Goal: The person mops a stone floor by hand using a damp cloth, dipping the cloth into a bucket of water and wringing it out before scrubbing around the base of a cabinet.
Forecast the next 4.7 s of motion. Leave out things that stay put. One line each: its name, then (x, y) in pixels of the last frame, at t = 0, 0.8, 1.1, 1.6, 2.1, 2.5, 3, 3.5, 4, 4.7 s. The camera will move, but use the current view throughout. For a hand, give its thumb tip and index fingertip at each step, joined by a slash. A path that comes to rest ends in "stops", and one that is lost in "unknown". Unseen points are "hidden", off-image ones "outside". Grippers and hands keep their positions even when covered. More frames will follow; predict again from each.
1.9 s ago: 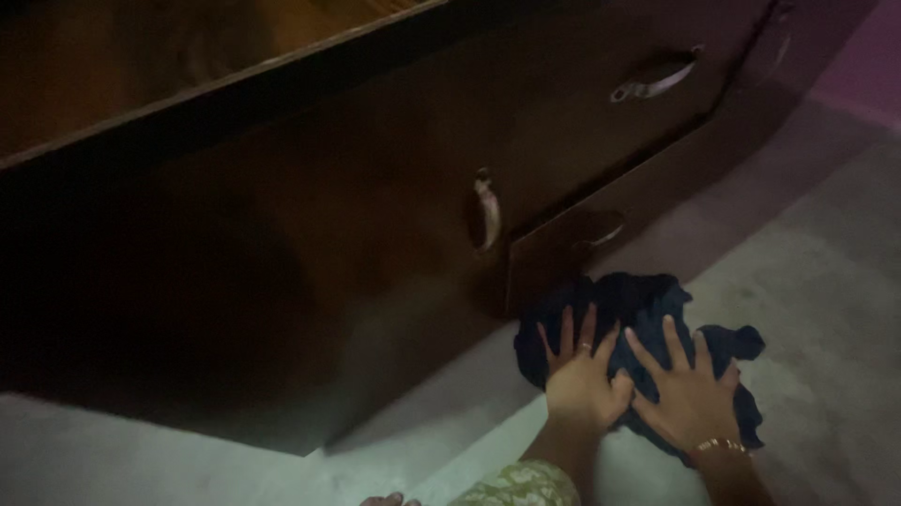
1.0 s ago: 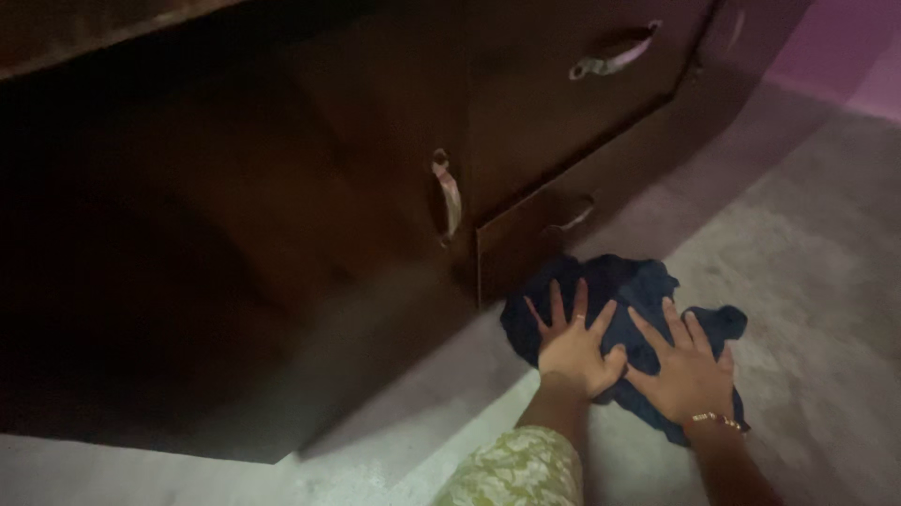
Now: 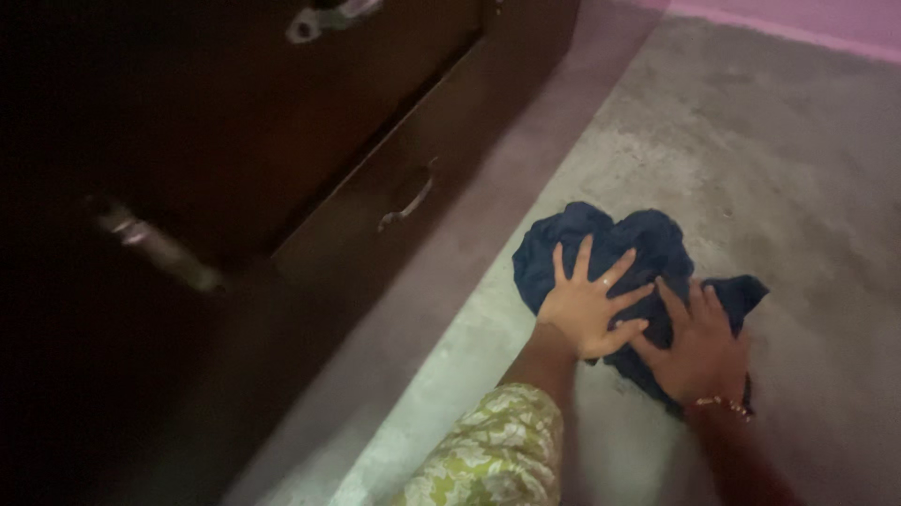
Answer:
dark blue cloth: (636, 295) (698, 335) (761, 358) (827, 304) (850, 349) (875, 465) outside outside outside outside
left hand: (642, 330)/(649, 288) (715, 389)/(718, 347) (791, 411)/(792, 367) (855, 334)/(861, 302) (867, 391)/(863, 346) outside outside outside outside outside
right hand: (631, 336)/(663, 279) (693, 388)/(733, 345) (755, 405)/(807, 373) (829, 348)/(870, 312) (845, 390)/(890, 350) outside outside outside outside outside

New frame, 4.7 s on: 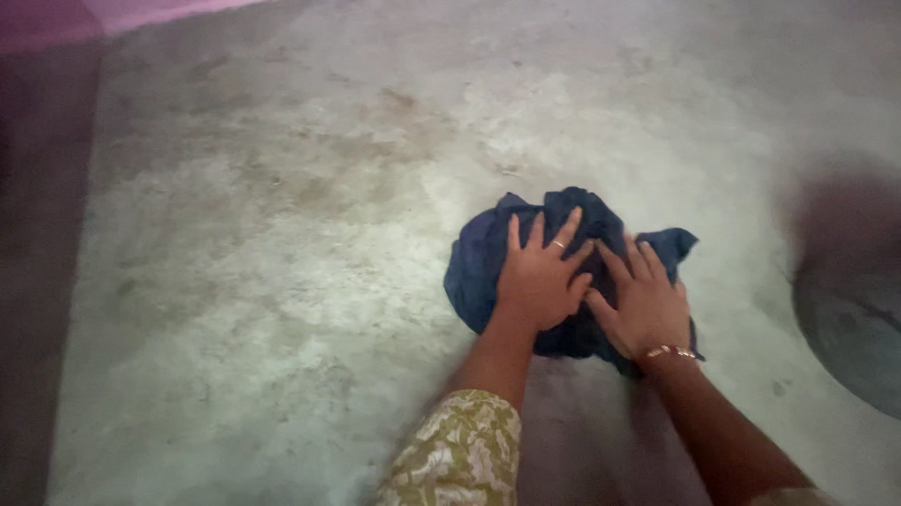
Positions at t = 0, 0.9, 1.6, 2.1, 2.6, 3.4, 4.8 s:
dark blue cloth: (566, 278) (566, 336) (577, 321) (650, 343) (690, 225) (736, 183) (810, 285)
left hand: (588, 279)/(589, 243) (608, 336)/(590, 283) (614, 331)/(612, 279) (631, 324)/(625, 277) (669, 245)/(670, 213) (719, 216)/(714, 187) (764, 301)/(766, 265)
right hand: (587, 293)/(604, 243) (599, 343)/(607, 279) (620, 345)/(612, 280) (631, 334)/(636, 279) (663, 264)/(684, 231) (719, 224)/(747, 192) (760, 309)/(783, 266)

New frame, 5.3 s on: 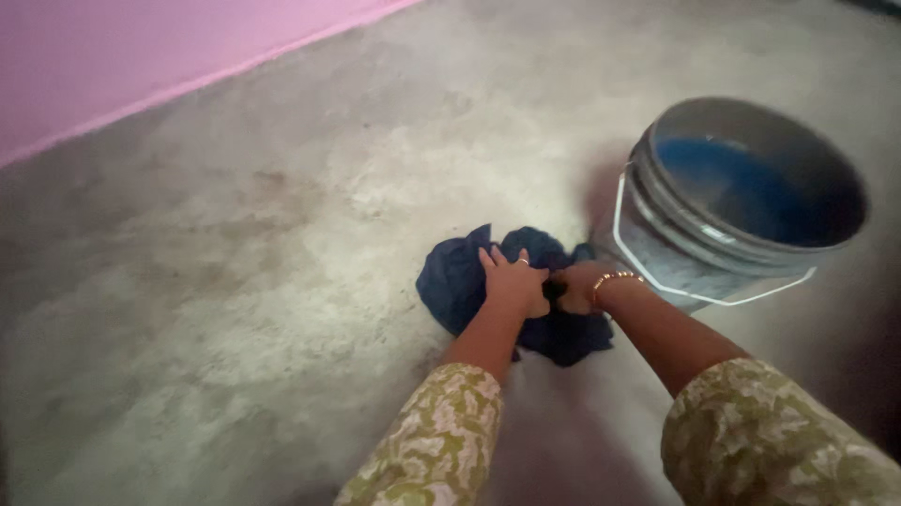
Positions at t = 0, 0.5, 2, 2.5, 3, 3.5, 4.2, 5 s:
dark blue cloth: (510, 292) (499, 311) stops
grey bucket with wire handle: (732, 204) (732, 204) (695, 226) (670, 209) (498, 191) (365, 194) (326, 178) (314, 169)
left hand: (539, 305)/(543, 274) (634, 217)/(623, 188) (621, 176)/(606, 146) (584, 150)/(564, 130) (391, 140)/(380, 114) (245, 156)/(231, 138) (209, 152)/(198, 134) (438, 187)/(457, 142)
right hand: (568, 301)/(554, 288) (635, 189)/(636, 182) (809, 211)/(821, 207) (791, 134)/(807, 129) (586, 122)/(585, 114) (417, 144)/(421, 134) (370, 156)/(382, 131) (442, 195)/(461, 149)

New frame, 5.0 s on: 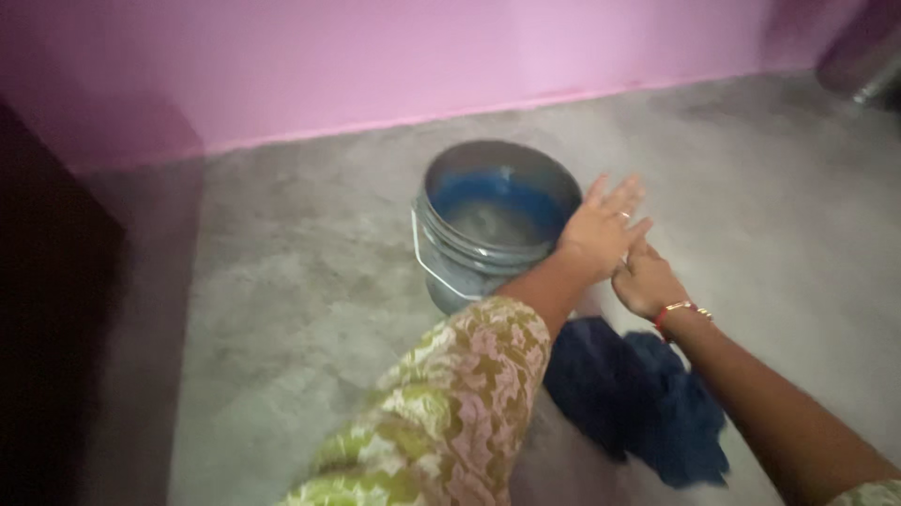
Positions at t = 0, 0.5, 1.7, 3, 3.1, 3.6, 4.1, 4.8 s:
dark blue cloth: (633, 396) (624, 375) (677, 375) (711, 369) (723, 361) (745, 369) (736, 429) (805, 399)
left hand: (618, 255)/(645, 222) (676, 377)/(665, 328) (688, 380)/(696, 351) (715, 363)/(730, 332) (730, 357)/(744, 327) (754, 368)/(770, 342) (740, 427)/(774, 404) (806, 401)/(835, 378)
right hand: (617, 262)/(641, 227) (668, 384)/(671, 348) (677, 389)/(700, 363) (711, 366)/(747, 343) (723, 357)/(761, 340) (750, 374)/(786, 356) (733, 436)/(782, 416) (806, 405)/(843, 384)

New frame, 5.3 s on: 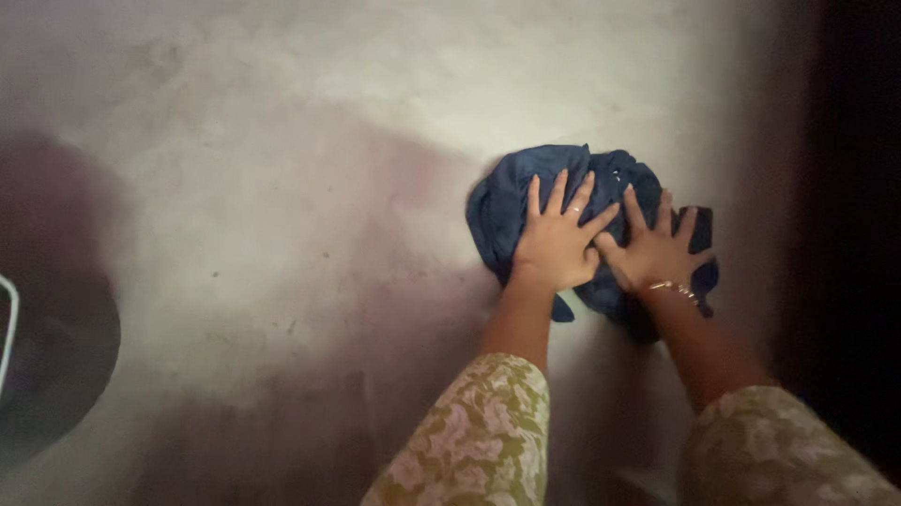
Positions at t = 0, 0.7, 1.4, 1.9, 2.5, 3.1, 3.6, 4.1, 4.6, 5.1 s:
dark blue cloth: (591, 236) (527, 317) (517, 133) (675, 212) (659, 266) (606, 313) (530, 299) (540, 224) (496, 248) (464, 286)
left hand: (593, 253)/(616, 206) (505, 353)/(531, 276) (529, 148)/(514, 82) (685, 243)/(697, 190) (654, 293)/(686, 246) (583, 340)/(616, 291) (503, 332)/(531, 272) (530, 244)/(543, 185) (479, 277)/(489, 221) (445, 319)/(454, 254)
right hand: (592, 240)/(630, 191) (509, 318)/(550, 259) (527, 136)/(537, 84) (689, 215)/(723, 167) (669, 264)/(721, 234) (598, 301)/(655, 270) (514, 291)/(562, 242) (533, 216)/(567, 170) (485, 253)/(513, 197) (454, 286)/(479, 232)

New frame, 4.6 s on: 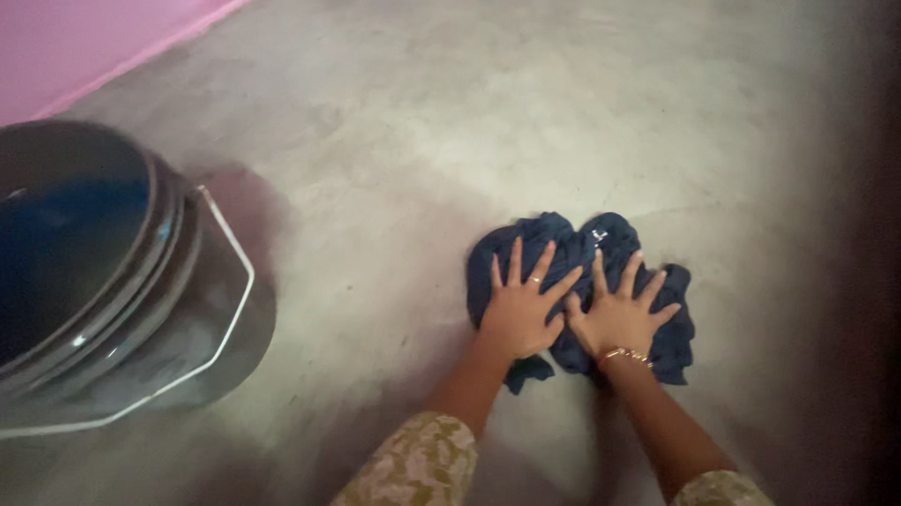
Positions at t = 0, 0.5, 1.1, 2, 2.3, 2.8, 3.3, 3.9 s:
dark blue cloth: (580, 295) (547, 323) (552, 264) (531, 318) (532, 314) (559, 249) (634, 201) (723, 207)
left hand: (562, 317)/(579, 270) (528, 348)/(545, 293) (538, 280)/(552, 229) (520, 350)/(526, 300) (517, 348)/(524, 295) (546, 273)/(550, 228) (637, 222)/(636, 185) (708, 233)/(723, 202)
right hand: (568, 298)/(599, 253) (537, 322)/(565, 279) (540, 257)/(566, 216) (520, 337)/(534, 291) (521, 342)/(534, 288) (549, 269)/(560, 224) (637, 213)/(651, 183) (712, 219)/(751, 199)

